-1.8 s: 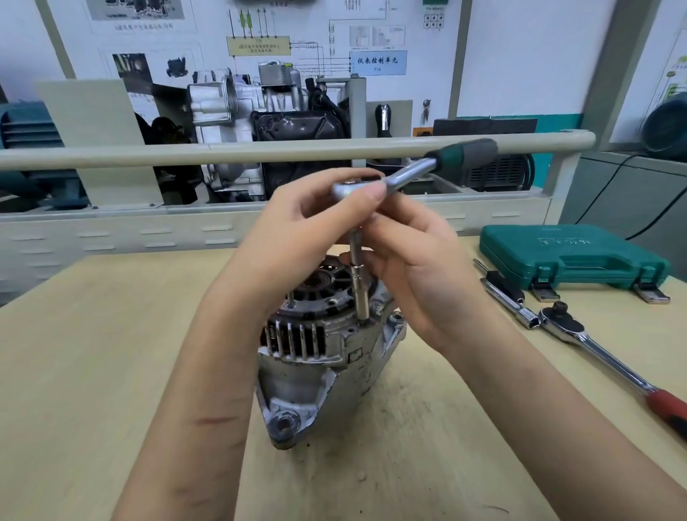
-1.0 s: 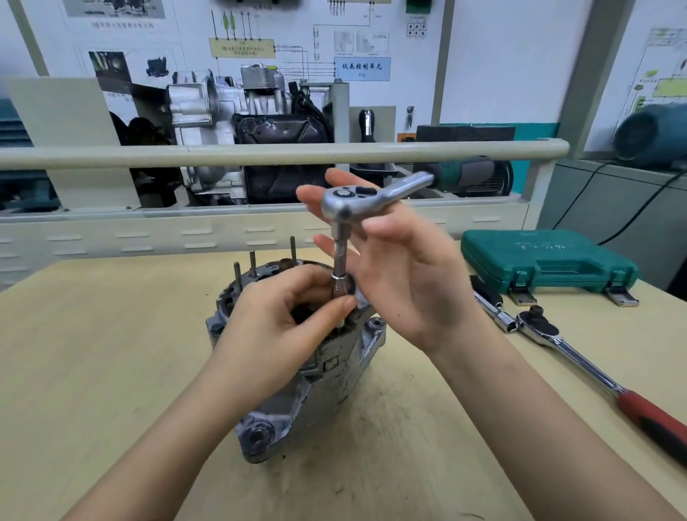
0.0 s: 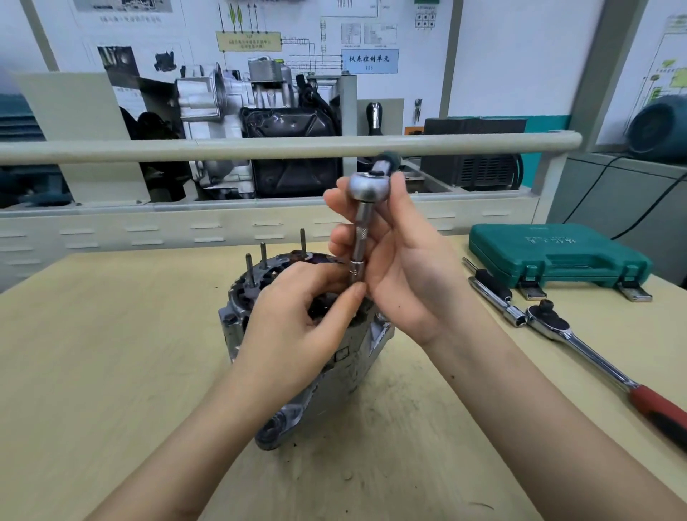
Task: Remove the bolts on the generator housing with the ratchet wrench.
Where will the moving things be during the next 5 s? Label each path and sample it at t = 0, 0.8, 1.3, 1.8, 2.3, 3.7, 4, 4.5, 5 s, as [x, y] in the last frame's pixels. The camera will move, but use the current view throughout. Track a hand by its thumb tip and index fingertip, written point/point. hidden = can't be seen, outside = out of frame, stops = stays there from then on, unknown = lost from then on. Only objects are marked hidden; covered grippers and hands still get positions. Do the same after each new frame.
green-handled ratchet wrench with socket extension: [377, 175] [391, 175] [389, 176] [414, 196] [392, 176] [387, 173] [398, 186] [399, 186] [394, 178]
left hand: [364, 286]/[366, 279] [367, 283]/[366, 270] [361, 275]/[373, 266] [369, 274]/[377, 261] [364, 276]/[370, 271] [363, 273]/[358, 282] [365, 272]/[373, 268] [366, 268]/[373, 262] [360, 276]/[372, 264]
right hand: [387, 171]/[337, 187] [382, 180]/[336, 176] [374, 190]/[333, 179] [371, 201]/[376, 183] [383, 174]/[331, 174] [384, 170]/[329, 181] [374, 183]/[344, 184] [369, 186]/[361, 182] [381, 176]/[342, 172]

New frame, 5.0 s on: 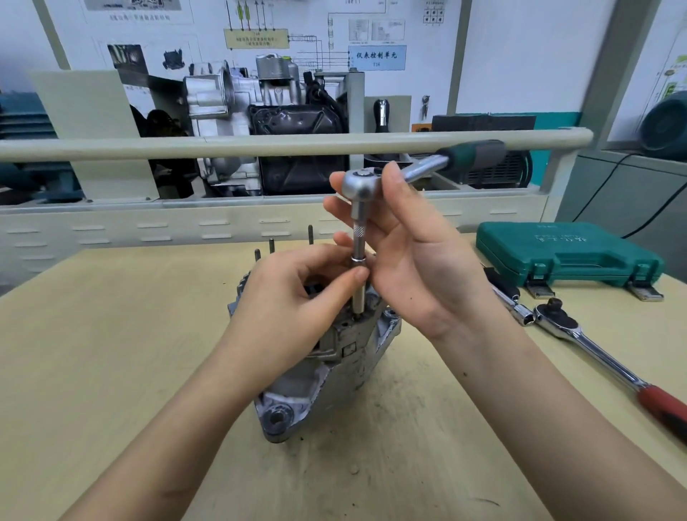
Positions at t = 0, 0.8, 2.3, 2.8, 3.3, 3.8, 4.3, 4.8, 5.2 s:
green-handled ratchet wrench with socket extension: [404, 174] [419, 183] [422, 186] [395, 172] [387, 170] [403, 173] [416, 181] [398, 173] [404, 173]
left hand: [369, 272]/[381, 260] [379, 269]/[374, 278] [378, 272]/[369, 277] [373, 272]/[373, 274] [376, 271]/[377, 265] [373, 268]/[377, 266] [374, 267]/[379, 275] [373, 269]/[384, 270] [376, 267]/[376, 272]
right hand: [391, 172]/[352, 168] [394, 175]/[360, 170] [385, 178]/[357, 160] [400, 164]/[342, 174] [399, 167]/[341, 182] [392, 171]/[335, 171] [394, 172]/[360, 166] [400, 163]/[338, 173] [397, 166]/[335, 172]

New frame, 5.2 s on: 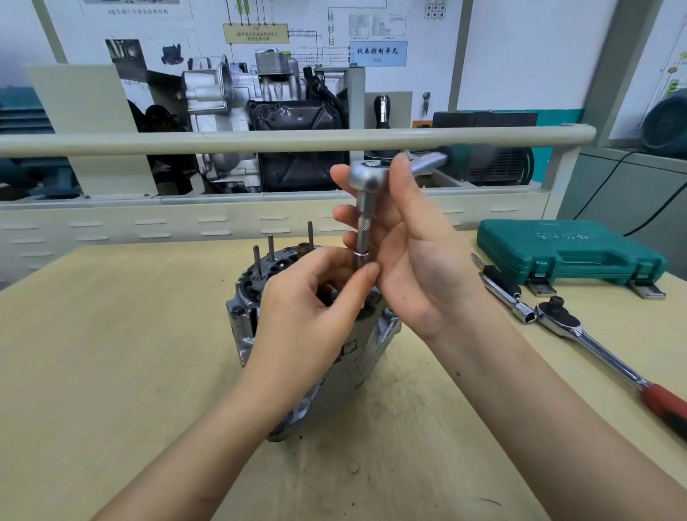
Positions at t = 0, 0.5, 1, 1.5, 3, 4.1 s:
green-handled ratchet wrench with socket extension: [406, 168] [429, 182] [399, 165] [392, 164] [418, 172] [395, 165]
left hand: [377, 264]/[377, 269] [380, 266]/[382, 274] [373, 265]/[376, 273] [374, 266]/[386, 258] [382, 271]/[379, 268] [378, 270]/[386, 268]
right hand: [399, 160]/[335, 167] [388, 171]/[373, 169] [401, 159]/[349, 168] [400, 151]/[354, 171] [399, 163]/[379, 168] [407, 147]/[355, 172]

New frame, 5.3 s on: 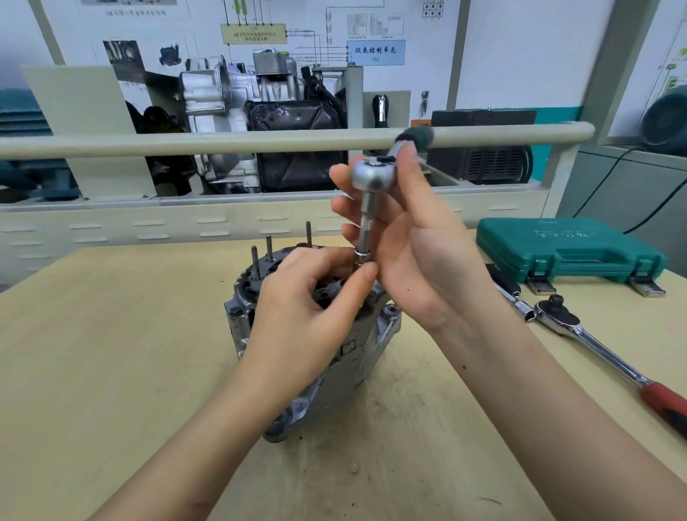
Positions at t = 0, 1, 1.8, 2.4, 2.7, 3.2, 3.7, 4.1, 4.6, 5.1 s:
green-handled ratchet wrench with socket extension: [386, 161] [421, 171] [429, 177] [424, 170] [386, 159] [409, 163] [416, 167] [398, 161] [419, 169] [429, 173]
left hand: [377, 267]/[383, 262] [379, 265]/[379, 275] [382, 267]/[378, 267] [376, 265]/[382, 265] [377, 263]/[379, 275] [378, 264]/[370, 276] [379, 263]/[371, 276] [373, 268]/[384, 290] [380, 270]/[380, 273] [379, 272]/[372, 270]
right hand: [405, 149]/[345, 173] [394, 160]/[374, 169] [396, 161]/[371, 172] [404, 154]/[368, 160] [401, 144]/[349, 171] [395, 159]/[360, 172] [397, 157]/[368, 169] [408, 149]/[352, 175] [401, 155]/[370, 168] [399, 158]/[377, 164]

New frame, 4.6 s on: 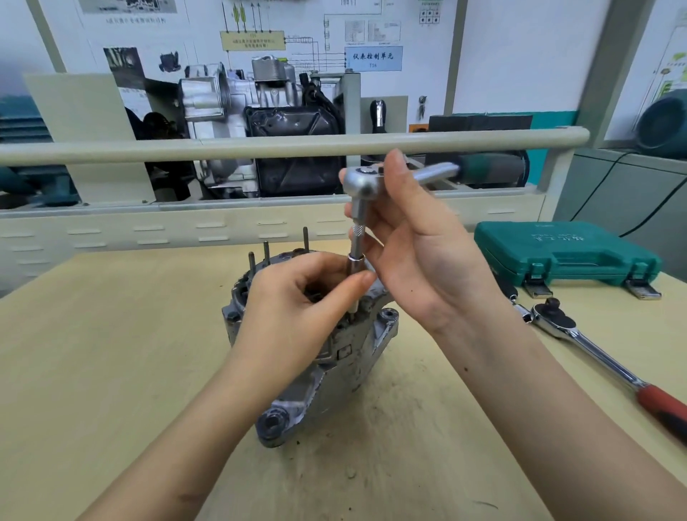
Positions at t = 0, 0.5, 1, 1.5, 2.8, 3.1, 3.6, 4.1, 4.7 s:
green-handled ratchet wrench with socket extension: [412, 176] [422, 181] [389, 171] [372, 168] [376, 167] [404, 173] [372, 169] [386, 171] [406, 178]
left hand: [376, 275]/[376, 278] [375, 277]/[367, 275] [371, 273]/[377, 273] [368, 274]/[373, 279] [370, 277]/[370, 285] [373, 277]/[364, 290] [373, 275]/[361, 287] stops
right hand: [394, 163]/[364, 175] [392, 166]/[371, 172] [394, 159]/[337, 177] [388, 152]/[338, 182] [394, 154]/[340, 183] [398, 163]/[339, 168] [394, 160]/[340, 186] [390, 165]/[318, 184] [384, 167]/[327, 171]

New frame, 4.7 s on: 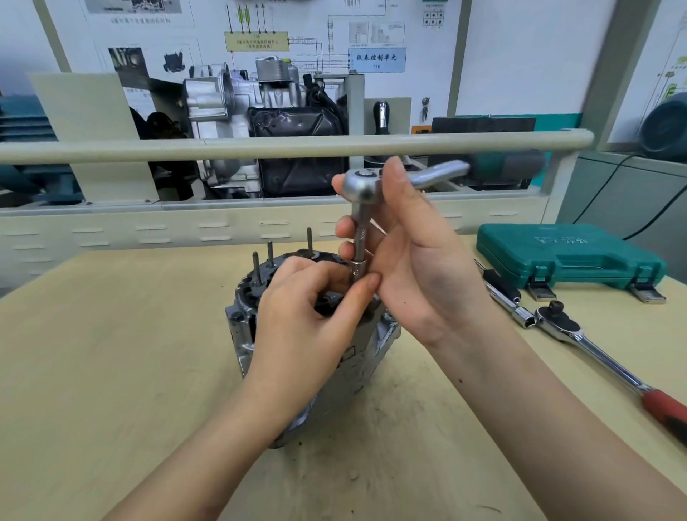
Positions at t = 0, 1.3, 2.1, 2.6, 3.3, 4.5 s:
green-handled ratchet wrench with socket extension: [412, 179] [401, 173] [384, 167] [415, 181] [405, 173] [414, 178]
left hand: [379, 275]/[363, 289] [384, 278]/[368, 284] [379, 273]/[375, 279] [373, 276]/[365, 288] [374, 280]/[372, 282] [378, 280]/[369, 282]
right hand: [391, 168]/[333, 171] [401, 167]/[333, 181] [398, 156]/[347, 182] [392, 166]/[341, 172] [389, 168]/[346, 177] [392, 167]/[350, 172]

